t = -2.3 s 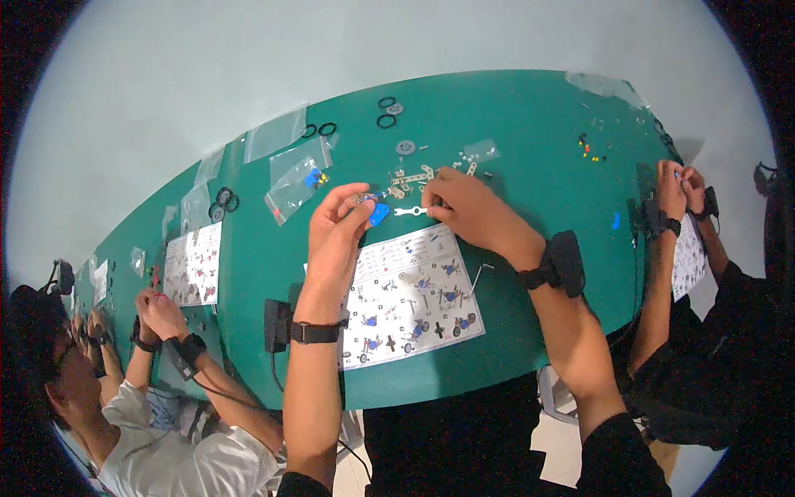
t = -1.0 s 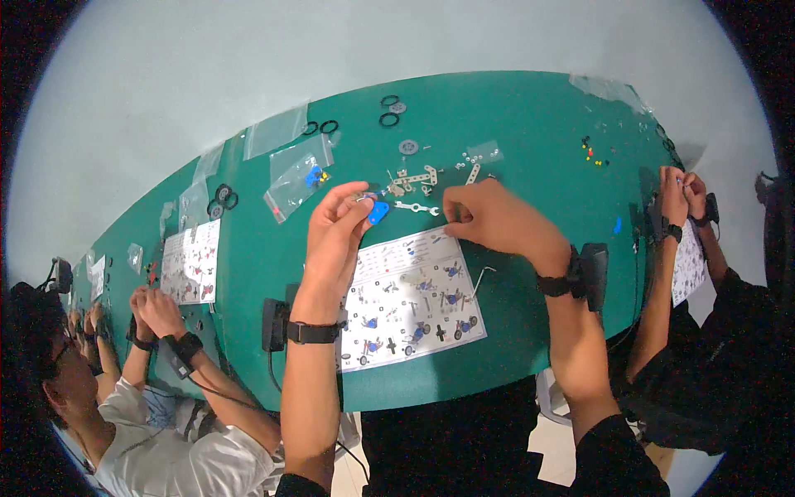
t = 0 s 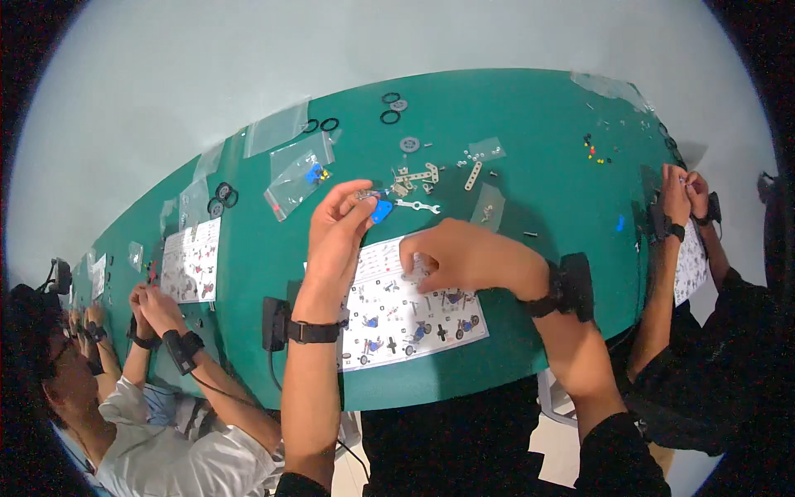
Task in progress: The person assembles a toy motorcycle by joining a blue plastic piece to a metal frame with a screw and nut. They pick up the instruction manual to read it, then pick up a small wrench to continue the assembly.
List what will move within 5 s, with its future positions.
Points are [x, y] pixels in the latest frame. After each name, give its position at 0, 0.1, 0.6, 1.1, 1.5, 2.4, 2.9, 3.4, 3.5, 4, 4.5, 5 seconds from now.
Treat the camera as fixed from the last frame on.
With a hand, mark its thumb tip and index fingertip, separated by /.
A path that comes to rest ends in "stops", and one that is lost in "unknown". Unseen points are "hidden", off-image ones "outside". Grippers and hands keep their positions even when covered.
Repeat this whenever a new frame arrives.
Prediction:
blue plastic piece and metal frame assembly: [379, 206] [380, 205] [382, 205] [379, 207] [381, 208] [381, 207] [381, 207] [383, 206] [380, 207] [378, 206] [320, 182] [331, 186]
instruction manual sheet: [406, 298] [406, 298] [406, 298] [406, 298] [406, 298] [406, 298] [406, 298] [406, 298] [406, 298] [407, 295] [415, 268] [419, 247]
small perforated metal plate: hidden [412, 276] [425, 265] [437, 253] [447, 244] [438, 233] [439, 228] [446, 227] hidden hidden hidden hidden
left hand: [372, 199]/[371, 183] [372, 199]/[372, 183] [374, 199]/[372, 184] [375, 202]/[372, 184] [377, 203]/[374, 185] [376, 203]/[373, 185] [373, 201]/[372, 184] [376, 203]/[373, 185] [374, 203]/[371, 185] [372, 201]/[370, 184] [309, 182]/[303, 169] [320, 186]/[314, 171]
right hand: [426, 281]/[422, 265] [424, 277]/[422, 265] [452, 241]/[456, 228] [461, 241]/[461, 234] [455, 240]/[457, 235] [455, 230]/[459, 224] [455, 227]/[460, 220] [447, 234]/[445, 224] [451, 220]/[449, 212] [442, 234]/[458, 227] [461, 215]/[469, 204] [458, 191]/[470, 178]

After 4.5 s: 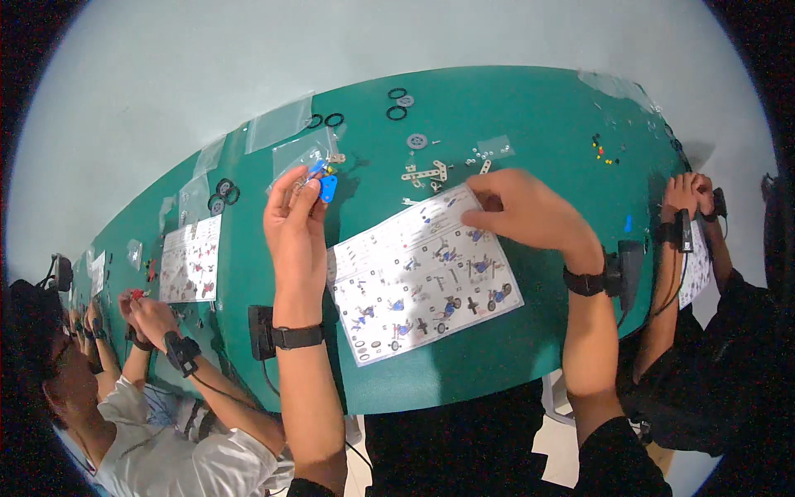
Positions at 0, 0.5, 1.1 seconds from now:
blue plastic piece and metal frame assembly: [325, 181] [337, 185] [310, 193]
instruction manual sheet: [422, 271] [426, 249] [431, 234]
left hand: [313, 182]/[307, 167] [325, 185]/[319, 170] [298, 194]/[291, 181]
right hand: [470, 218]/[478, 206] [467, 192]/[479, 178] [483, 162]/[482, 155]

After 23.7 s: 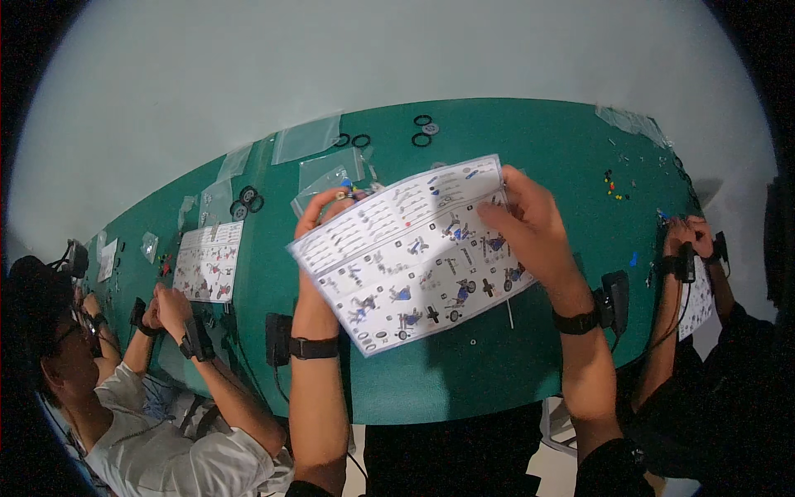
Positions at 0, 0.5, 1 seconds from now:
blue plastic piece and metal frame assembly: hidden [328, 200] [302, 199]
right hand: [484, 208]/[475, 195] [468, 232]/[459, 214] [473, 235]/[459, 217]

